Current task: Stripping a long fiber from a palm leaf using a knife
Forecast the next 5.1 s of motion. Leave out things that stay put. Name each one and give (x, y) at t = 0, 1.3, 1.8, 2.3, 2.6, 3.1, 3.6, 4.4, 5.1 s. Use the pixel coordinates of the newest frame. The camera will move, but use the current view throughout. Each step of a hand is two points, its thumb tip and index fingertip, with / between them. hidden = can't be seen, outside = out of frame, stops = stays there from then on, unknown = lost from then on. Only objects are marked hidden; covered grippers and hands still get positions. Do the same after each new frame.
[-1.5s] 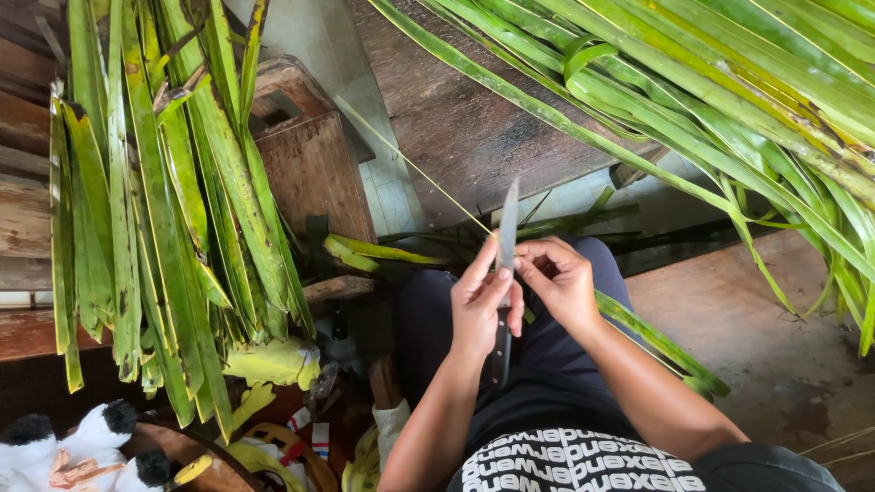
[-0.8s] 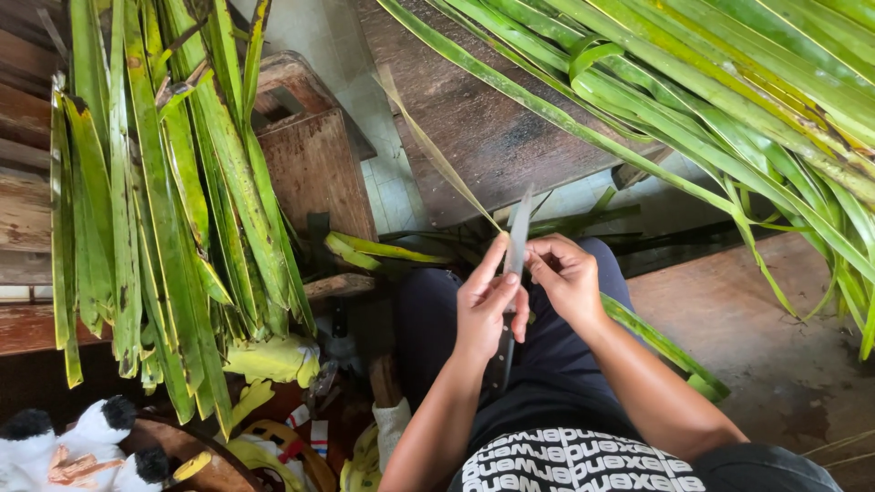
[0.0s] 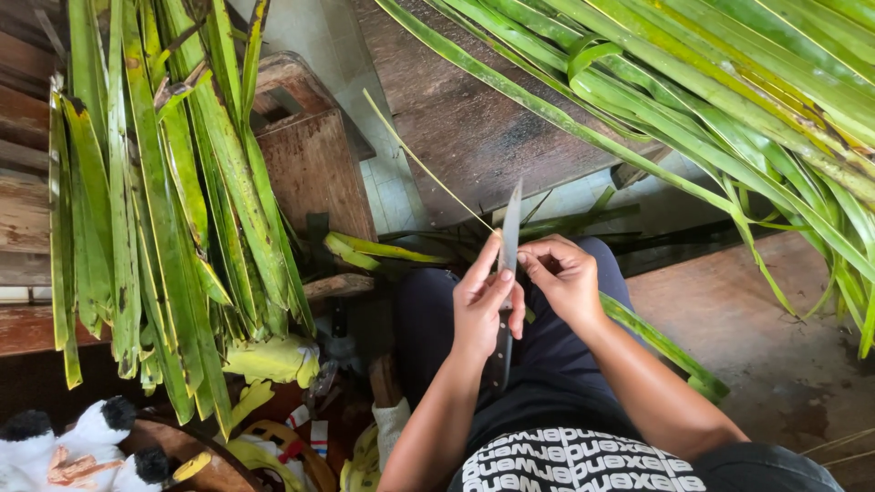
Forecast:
black-handled knife: (507, 276) (506, 276) (507, 279) (490, 274) (501, 280) (491, 278) (489, 278) (489, 278) (472, 272)
thin palm leaf midrib fiber: (492, 230) (518, 250) (520, 251) (506, 257) (514, 254) (506, 253) stops
left hand: (509, 275)/(495, 231) (508, 276)/(495, 233) (510, 280)/(496, 237) (492, 272)/(477, 231) (504, 279)/(491, 237) (493, 277)/(480, 236) (492, 277)/(478, 234) (490, 276)/(476, 234) (470, 268)/(453, 228)
right hand: (520, 258)/(519, 254) (516, 255)/(515, 252) (514, 251)/(512, 248) (509, 265)/(508, 261) (507, 257)/(506, 253) (500, 255)/(495, 251) (500, 264)/(498, 257) (497, 260)/(495, 252) (506, 264)/(507, 262)

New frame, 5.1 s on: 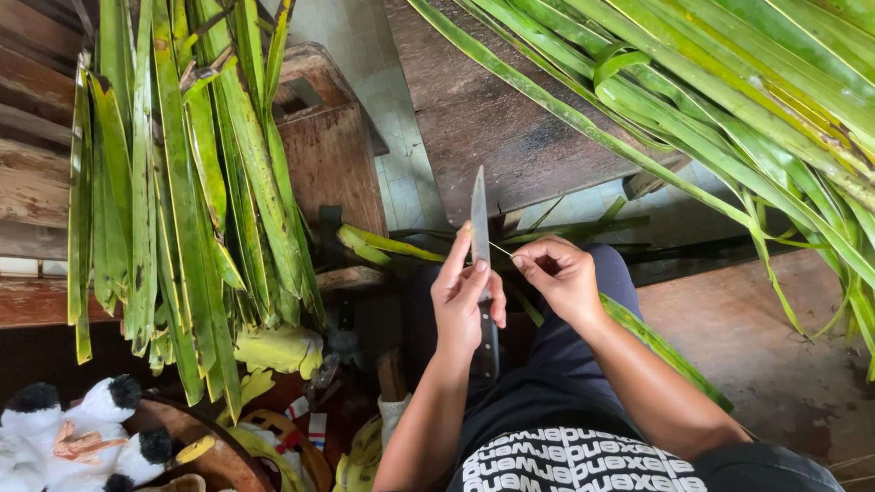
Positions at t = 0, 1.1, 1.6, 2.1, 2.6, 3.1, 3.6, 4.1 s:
black-handled knife: (483, 269) (515, 281) (510, 276) (470, 265) (497, 276) (523, 284) (527, 284) (516, 279)
thin palm leaf midrib fiber: (513, 256) (529, 254) (523, 253) (519, 254) (480, 234) (508, 242) (512, 240) (503, 239)
left hand: (481, 265)/(465, 224) (516, 277)/(496, 227) (508, 272)/(493, 228) (471, 258)/(452, 219) (498, 271)/(484, 229) (525, 282)/(514, 239) (529, 283)/(520, 239) (519, 277)/(509, 234)
right hand: (517, 263)/(517, 260) (530, 260)/(528, 256) (528, 260)/(526, 257) (534, 263)/(530, 261) (530, 266)/(526, 263) (538, 261)/(533, 257) (538, 256)/(535, 254) (532, 261)/(528, 254)

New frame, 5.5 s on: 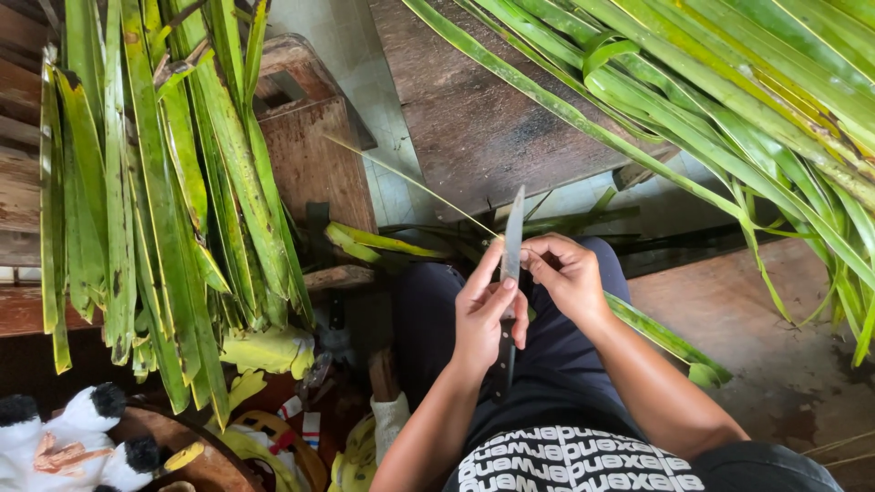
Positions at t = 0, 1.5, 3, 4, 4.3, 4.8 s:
left hand: (511, 282)/(497, 235) (529, 285)/(516, 238) (520, 282)/(512, 237) stops

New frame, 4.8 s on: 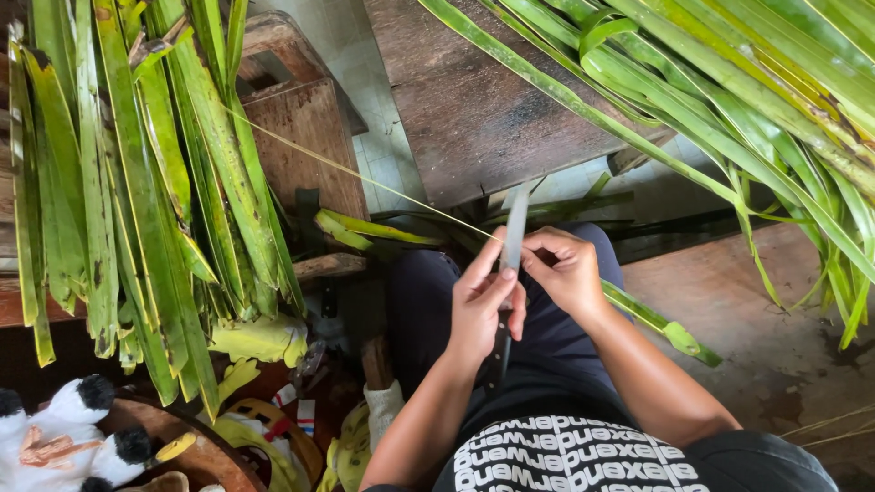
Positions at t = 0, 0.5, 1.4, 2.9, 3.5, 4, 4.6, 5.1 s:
black-handled knife: (509, 277) (494, 269) (513, 280) (496, 270) (473, 261) (514, 281) (499, 272) (469, 258)
thin palm leaf midrib fiber: (485, 232) (475, 230) (487, 233) (477, 229) (453, 225) (487, 233) (477, 230) (451, 222)
left hand: (511, 275)/(499, 227) (495, 265)/(484, 221) (516, 277)/(500, 229) (497, 265)/(482, 223) (474, 257)/(455, 217) (516, 277)/(503, 231) (498, 267)/(488, 224) (470, 254)/(453, 212)

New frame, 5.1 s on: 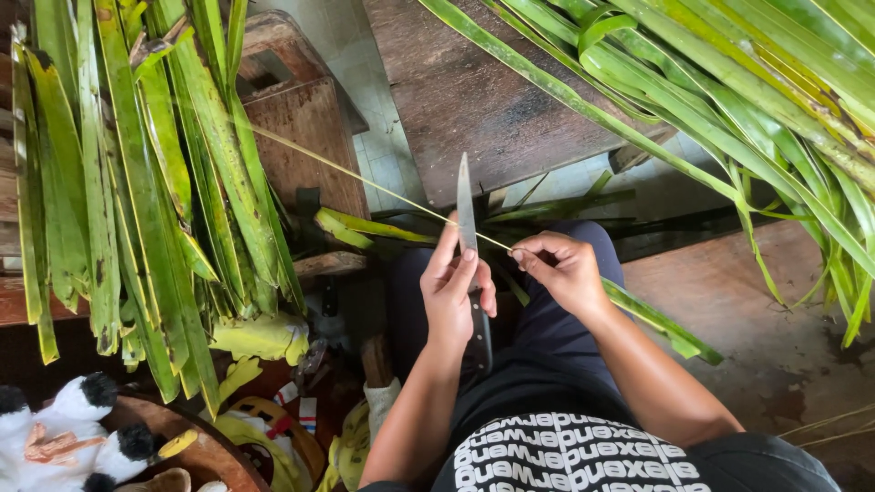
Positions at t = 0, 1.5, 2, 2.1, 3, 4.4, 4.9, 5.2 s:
black-handled knife: (469, 257) (498, 277) (492, 270) (500, 274) (501, 280) (501, 276) (498, 272) (468, 256)
thin palm leaf midrib fiber: (451, 221) (470, 216) (468, 211) (477, 215) stops
left hand: (470, 252)/(453, 211) (498, 272)/(486, 222) (495, 262)/(476, 215) (503, 266)/(486, 220) (504, 273)/(494, 228) (503, 270)/(497, 229) (501, 264)/(493, 224) (468, 253)/(427, 211)

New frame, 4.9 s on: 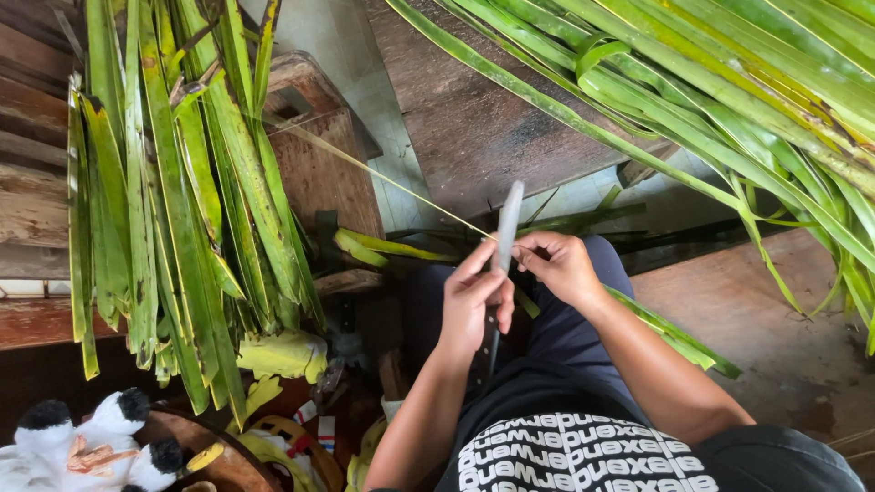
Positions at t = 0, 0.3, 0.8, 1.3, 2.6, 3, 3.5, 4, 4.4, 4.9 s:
black-handled knife: (499, 279) (470, 265) (509, 285) (491, 275) (497, 277) (500, 278) (493, 274) (498, 277) (500, 280) (492, 272)
left hand: (501, 272)/(493, 234) (470, 261)/(430, 223) (511, 281)/(503, 234) (492, 270)/(483, 229) (497, 274)/(488, 233) (502, 274)/(493, 236) (492, 269)/(478, 229) (499, 273)/(488, 231) (501, 275)/(492, 232) (493, 267)/(482, 228)

